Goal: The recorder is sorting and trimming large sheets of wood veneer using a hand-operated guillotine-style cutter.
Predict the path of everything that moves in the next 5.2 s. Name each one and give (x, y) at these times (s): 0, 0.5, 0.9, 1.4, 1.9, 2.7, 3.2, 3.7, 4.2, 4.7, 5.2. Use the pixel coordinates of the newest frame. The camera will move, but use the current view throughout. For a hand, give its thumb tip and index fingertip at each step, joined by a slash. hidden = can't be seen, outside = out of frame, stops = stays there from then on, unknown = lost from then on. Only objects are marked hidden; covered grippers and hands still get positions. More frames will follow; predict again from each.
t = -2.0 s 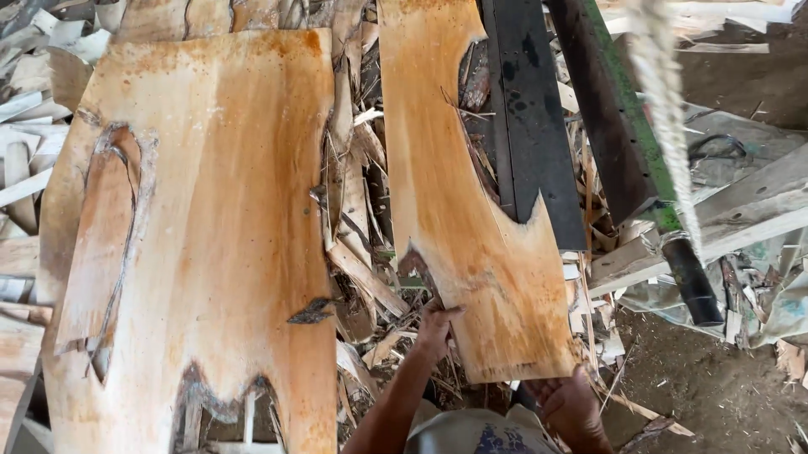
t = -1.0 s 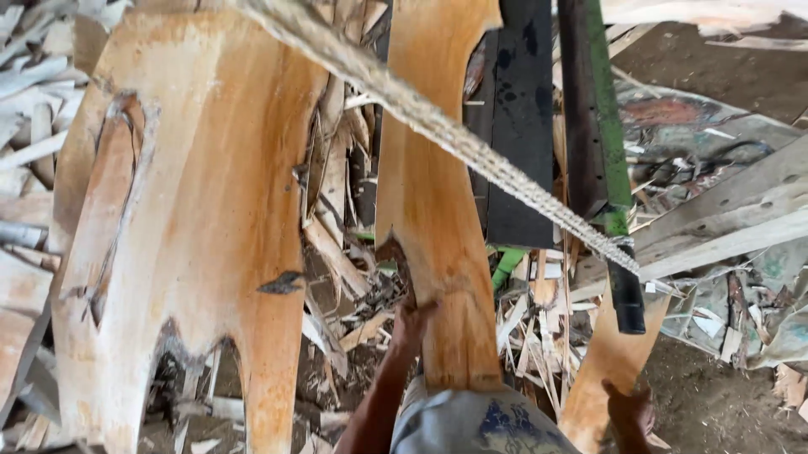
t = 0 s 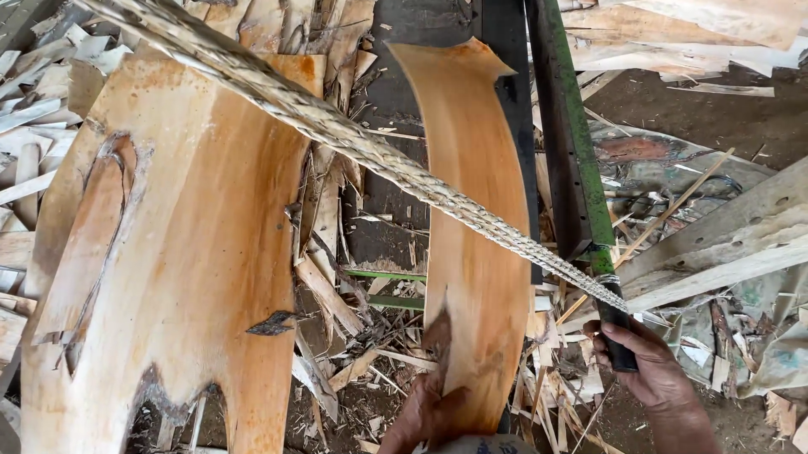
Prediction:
narrow veneer sheet: (477, 240) (463, 242) (466, 245) (469, 238) (477, 224) (492, 200) (489, 175) (485, 163) (485, 165) (474, 157) (476, 139)
green cutter blade arm with black handle: (574, 170) (568, 178) (562, 174) (561, 170) (551, 171) (544, 187) (550, 176) (544, 177) (549, 172) (528, 182) (519, 157)
left hand: (474, 386)/(465, 364) (470, 383)/(474, 363) (470, 393)/(473, 375) (481, 393)/(485, 387) (494, 373)/(493, 356) (506, 319)/(508, 316) (513, 297)/(510, 299) (503, 251)/(492, 258) (502, 244)/(488, 253) (496, 236)/(485, 237) (496, 240)/(482, 239)
right hand: (609, 328)/(598, 313) (592, 327)/(595, 309) (591, 322)/(596, 309) (587, 322)/(593, 304) (578, 324)/(588, 304) (554, 342)/(572, 322) (563, 334)/(578, 313) (574, 330)/(589, 297) (614, 328)/(614, 304) (557, 354)/(568, 331) (545, 336)/(569, 308)

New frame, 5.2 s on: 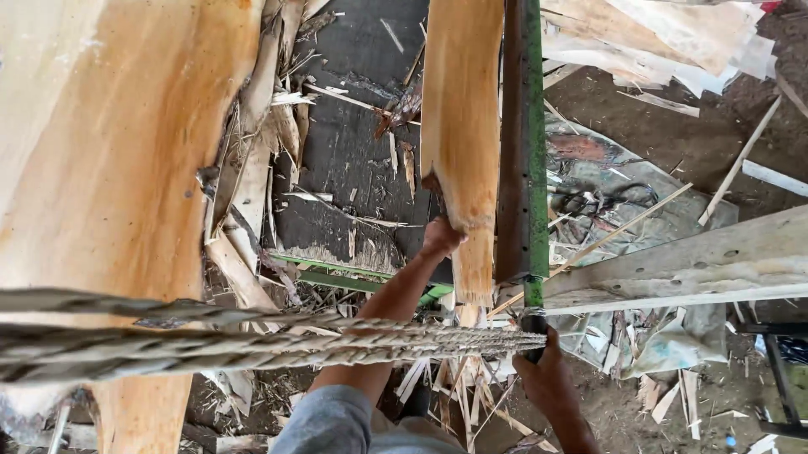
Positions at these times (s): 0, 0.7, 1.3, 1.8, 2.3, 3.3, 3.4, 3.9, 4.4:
narrow veneer sheet: (462, 120) (455, 138) (449, 134) (444, 173) (437, 223) (425, 194) (430, 181) (467, 238) (443, 235)
green cutter blade arm with black handle: (528, 170) (512, 177) (503, 182) (557, 209) (572, 254) stops
left hand: (468, 236)/(452, 231) (466, 237)/(452, 232) (463, 235)/(453, 235) (452, 297)/(440, 282) (440, 345)/(426, 331) (402, 351)/(400, 333) (413, 363)/(410, 331) (420, 362)/(415, 336) (407, 358)/(410, 343)
right hand: (515, 355)/(540, 326) (522, 353)/(549, 323) (501, 353)/(520, 330) (522, 351)/(548, 332) (477, 343)/(472, 337) (386, 447)/(411, 369) (400, 452)/(400, 381) (433, 415)/(426, 383) (438, 365)/(446, 361)

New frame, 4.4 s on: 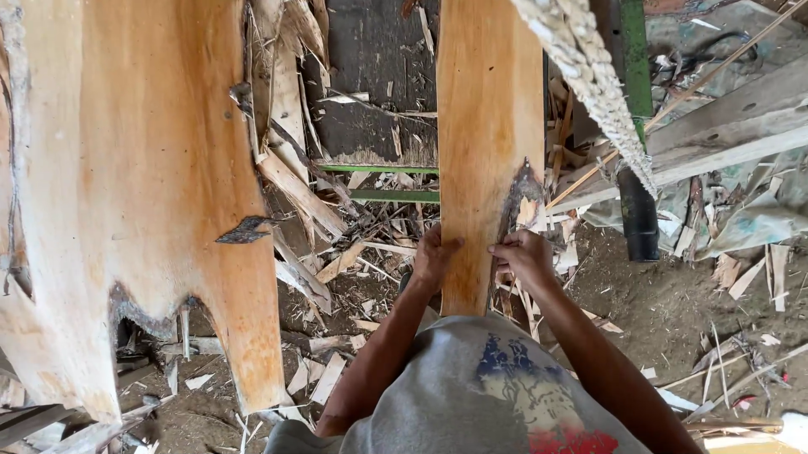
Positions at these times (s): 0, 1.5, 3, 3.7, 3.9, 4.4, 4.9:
narrow veneer sheet: (490, 113) (485, 115) (476, 122) (490, 94) (491, 94) (492, 99) (490, 107)
left hand: (462, 240)/(464, 228) (441, 236)/(446, 216) (443, 223)/(446, 211) (444, 222)/(445, 210) (444, 219)/(445, 203) (451, 225)/(453, 210) (453, 219)/(456, 212)
right hand: (492, 246)/(500, 243) (529, 179)/(532, 180) (521, 192)/(517, 186) (522, 183)/(523, 173) (519, 194)/(522, 185) (520, 196)/(530, 186) (518, 201)/(523, 201)

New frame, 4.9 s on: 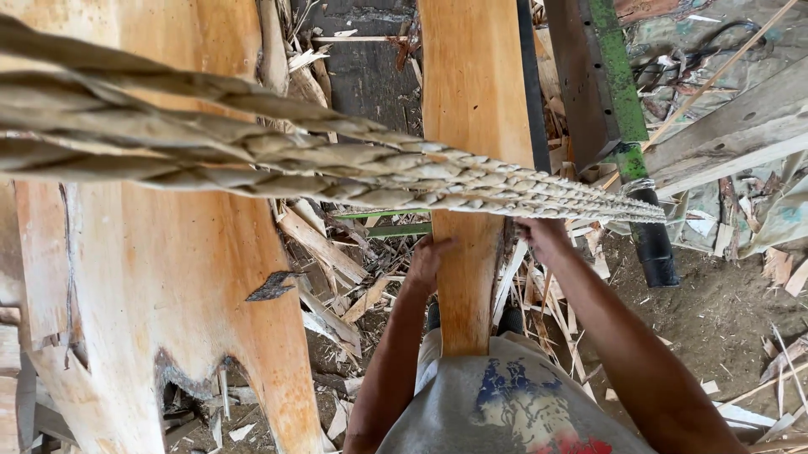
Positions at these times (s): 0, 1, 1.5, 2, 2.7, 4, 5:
narrow veneer sheet: (476, 132) (433, 114) (359, 144) (361, 187) (359, 166) (367, 146) (372, 228)
left hand: (453, 246)/(456, 238) (420, 189)/(407, 186) (401, 234)/(395, 225) (428, 259)/(420, 257) (428, 261)/(424, 256) (413, 217)/(422, 216) (455, 246)/(441, 239)
right hand: (517, 219)/(522, 218) (498, 271)/(496, 264) (497, 265)/(500, 263) (568, 251)/(568, 255) (472, 221)/(466, 217) (506, 281)/(513, 254) (659, 226)/(653, 206)

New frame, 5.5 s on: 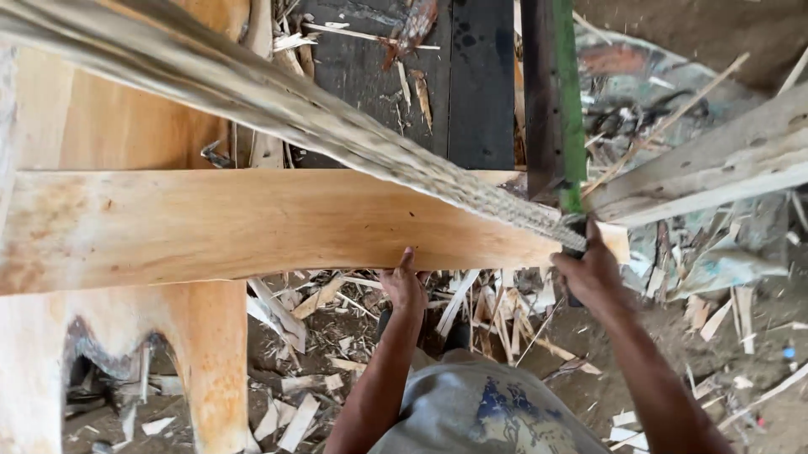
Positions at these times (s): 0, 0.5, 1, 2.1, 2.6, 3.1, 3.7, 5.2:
narrow veneer sheet: (303, 224) (294, 227) (282, 240) (246, 273) (139, 309) outside outside outside
green cutter blade arm with black handle: (555, 120) (575, 96) (541, 113) (554, 88) hidden hidden hidden hidden
large veneer sheet with oval hole: (107, 145) (107, 145) (107, 145) (107, 145) (107, 145) (107, 145) (107, 145) (57, 134)
left hand: (409, 248)/(401, 243) (409, 252)/(399, 251) (400, 264)/(392, 259) (324, 292)/(321, 284) (281, 290)/(280, 279) outside (186, 322)/(142, 320) (126, 352)/(147, 360)
right hand: (551, 257)/(573, 218) (588, 227)/(610, 188) (534, 250)/(558, 224) (531, 238)/(530, 234) unknown

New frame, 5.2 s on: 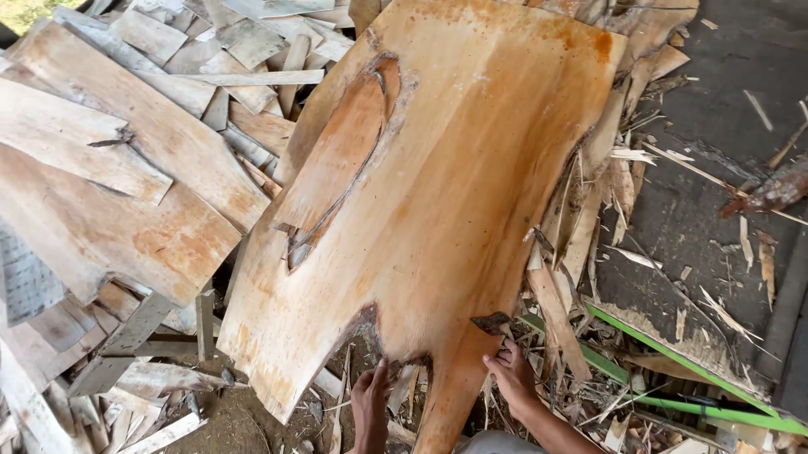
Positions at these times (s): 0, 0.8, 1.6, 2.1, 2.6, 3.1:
large veneer sheet with oval hole: (442, 189) (469, 189) (524, 171) (487, 172) (486, 173) (454, 210)
left hand: (383, 363)/(387, 375) (389, 331)/(399, 326) (355, 380)/(340, 371) (358, 370)/(334, 358) (307, 417)/(332, 385) (314, 389)/(337, 372)
right hand: (487, 353)/(507, 338) (528, 328)/(537, 309) (603, 278)/(610, 259) (594, 266)/(593, 244) (579, 255)/(590, 236) (420, 240)/(419, 213)

